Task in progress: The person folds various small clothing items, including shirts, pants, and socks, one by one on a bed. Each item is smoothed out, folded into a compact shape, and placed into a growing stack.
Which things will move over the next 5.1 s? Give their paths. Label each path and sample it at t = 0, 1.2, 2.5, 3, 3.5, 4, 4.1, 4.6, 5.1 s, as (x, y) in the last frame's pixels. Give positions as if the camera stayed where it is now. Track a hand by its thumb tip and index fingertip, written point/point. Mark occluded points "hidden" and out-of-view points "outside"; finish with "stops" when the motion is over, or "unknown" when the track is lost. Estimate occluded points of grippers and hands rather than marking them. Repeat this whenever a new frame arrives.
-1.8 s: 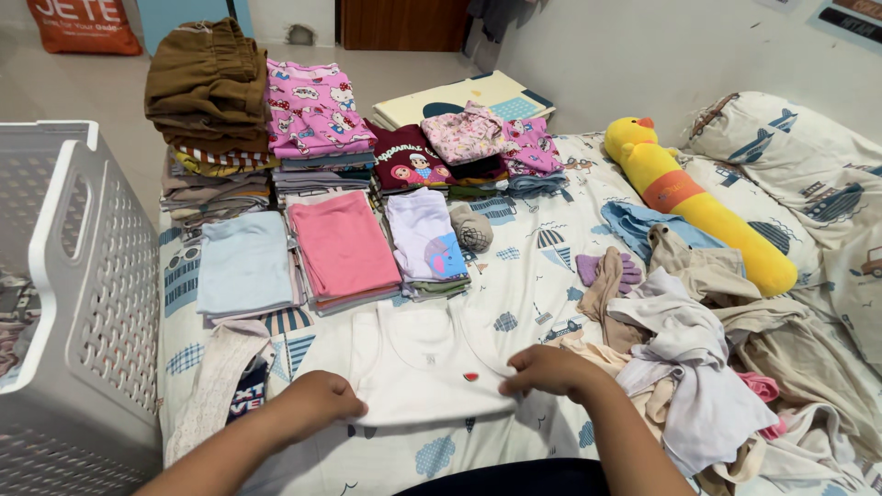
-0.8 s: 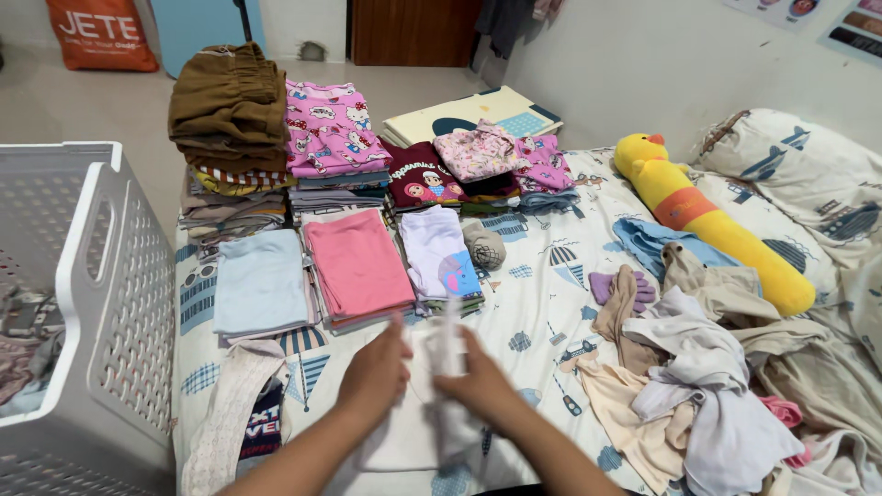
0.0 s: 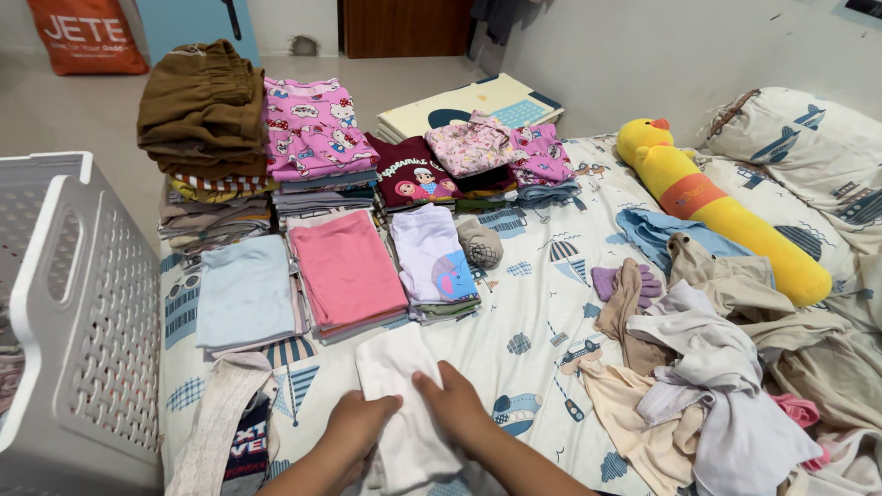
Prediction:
white tank top with watermelon motif: (407, 402) (431, 256) stops
beige tank top: (624, 310) (624, 310) (623, 312) (585, 303) (378, 388) (375, 384) (393, 390) (391, 381) (412, 398)
left hand: (398, 398)/(389, 401) (427, 310)/(427, 303) (419, 364)/(409, 347) (410, 346)/(442, 379) (393, 361)/(405, 354) (381, 354)/(397, 348) (410, 379)/(417, 369) (394, 356)/(416, 347) (399, 342)/(404, 340)
right hand: (416, 371)/(437, 359) (403, 249)/(414, 221) (641, 338)/(650, 338) (644, 265)/(625, 268) (418, 356)/(414, 352) (391, 388)/(397, 385) (407, 358)/(412, 359) (406, 374)/(407, 357) (429, 344)/(416, 352)

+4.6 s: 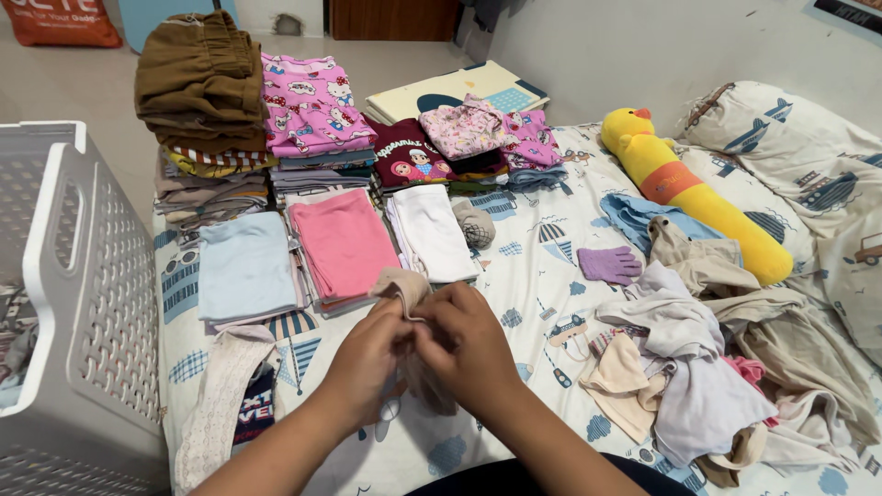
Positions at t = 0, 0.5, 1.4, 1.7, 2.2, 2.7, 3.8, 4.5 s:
beige tank top: (413, 331) (437, 348) (551, 318) (595, 259) (670, 336) (628, 324) outside hidden
left hand: (406, 316)/(424, 309) (411, 303)/(414, 302) (442, 270)/(472, 275) (539, 169)/(578, 187) (455, 274)/(481, 279) (517, 417)/(515, 385) (433, 235)/(449, 253) (304, 158)/(300, 193)
right hand: (419, 331)/(420, 316) (439, 305)/(425, 313) (600, 251)/(578, 253) (494, 293)/(483, 305) (741, 299)/(617, 282) (508, 349)/(502, 308) (563, 327)/(571, 359) (796, 307)/(757, 330)

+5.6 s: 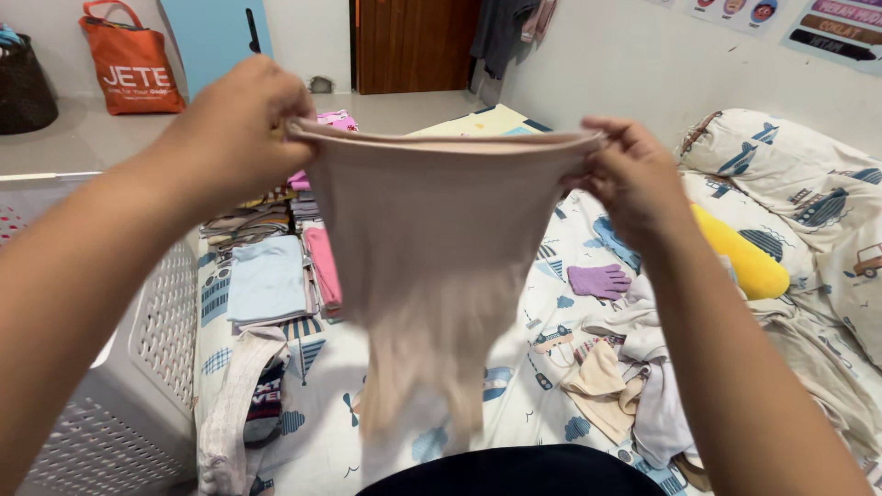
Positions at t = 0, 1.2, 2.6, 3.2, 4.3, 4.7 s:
beige tank top: (430, 262) (416, 379) (417, 347) (424, 372) (374, 376) (382, 365)
left hand: (306, 150)/(300, 123) (358, 341)/(350, 351) (351, 395)/(340, 398) (381, 382)/(373, 340) (355, 369)/(345, 339) (376, 351)/(358, 347)
right hand: (591, 146)/(586, 127) (472, 329)/(474, 340) (490, 372)/(503, 374) (458, 344)/(486, 335) (372, 362)/(398, 319) (402, 338)/(399, 346)

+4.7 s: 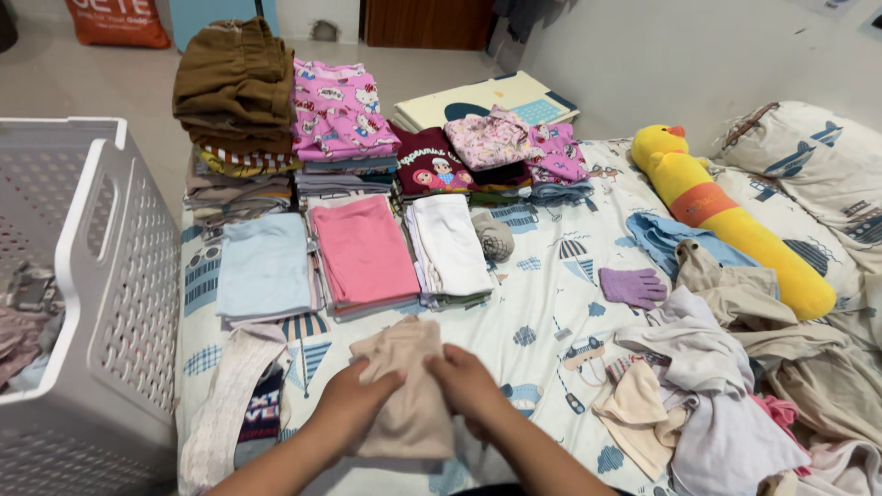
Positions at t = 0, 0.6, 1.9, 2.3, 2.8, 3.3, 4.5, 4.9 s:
beige tank top: (404, 390) (446, 210) (471, 221) stops
plain white tank top: (693, 349) (693, 349) (702, 333) (697, 302) (561, 326) (488, 431) (478, 329) (531, 297)
left hand: (399, 375)/(375, 364) (445, 248)/(422, 227) (498, 236)/(478, 206) (500, 266)/(490, 227) (402, 294)/(420, 289) (426, 438)/(445, 410) (539, 272)/(549, 243) (433, 278)/(459, 286)
right hand: (428, 358)/(423, 366) (469, 226)/(474, 214) (663, 330)/(679, 311) (744, 241)/(726, 253) (756, 224)/(715, 213) (485, 404)/(497, 392) (514, 312)/(498, 298) (676, 272)/(623, 257)

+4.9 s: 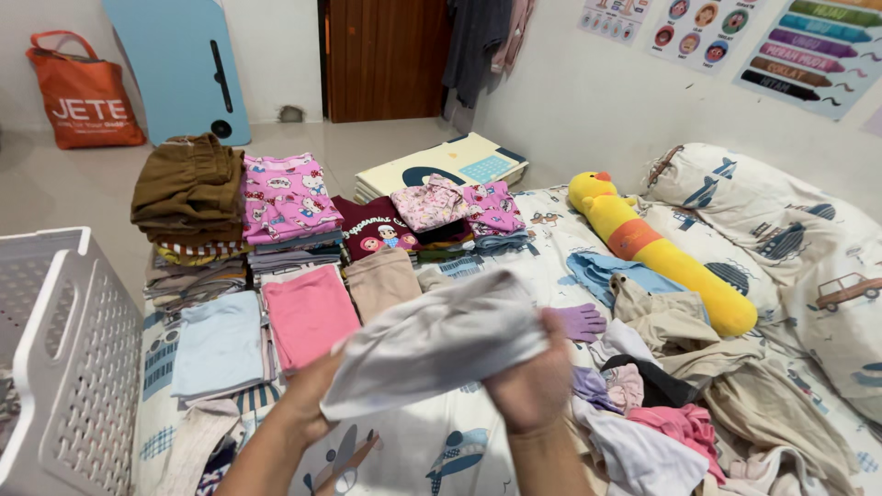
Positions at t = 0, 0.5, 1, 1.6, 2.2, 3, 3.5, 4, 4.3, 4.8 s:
plain white tank top: (438, 344) (380, 358) (415, 373) (393, 223) (431, 293) (393, 428) (379, 410) (366, 406) (384, 416) (388, 434)
left hand: (352, 339)/(379, 342) (355, 248)/(376, 271) (271, 373)/(276, 361) (253, 131)/(259, 139) (301, 230)/(289, 231) outside (397, 471)/(379, 418) (395, 467)/(378, 413) (338, 410)/(312, 379) (346, 415)/(331, 406)
right hand: (525, 315)/(482, 308) (468, 344)/(447, 330) (538, 336)/(528, 340) (559, 155)/(547, 167) (552, 236)/(552, 235) (482, 439)/(474, 436) (338, 328)/(358, 347) (319, 317)/(324, 308) (416, 321)/(421, 327) (432, 392)/(436, 379)

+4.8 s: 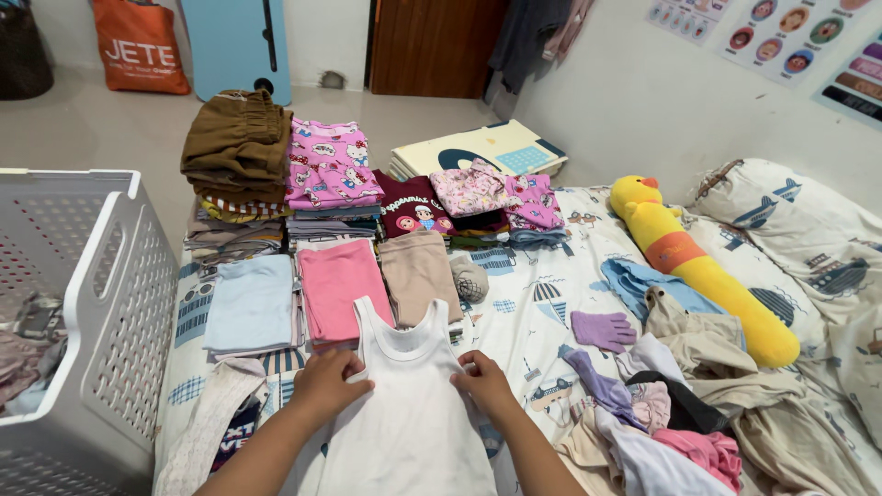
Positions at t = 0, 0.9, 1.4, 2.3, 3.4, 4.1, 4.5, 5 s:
plain white tank top: (408, 413) (410, 420) (424, 382) (430, 423) (377, 421) (431, 318) (433, 271) (432, 284)
left hand: (368, 389)/(354, 377) (357, 397)/(349, 401) (348, 314)/(347, 332) (384, 466)/(365, 425) (361, 401)/(354, 394) (409, 318)/(412, 305) (419, 286)/(396, 256) (465, 298)/(451, 264)
right hand: (453, 378)/(458, 366) (464, 390)/(475, 396) (524, 326)/(519, 334) (494, 410)/(511, 416) (366, 429)/(393, 374) (453, 301)/(449, 297) (494, 292)/(500, 285) (602, 384)/(621, 386)

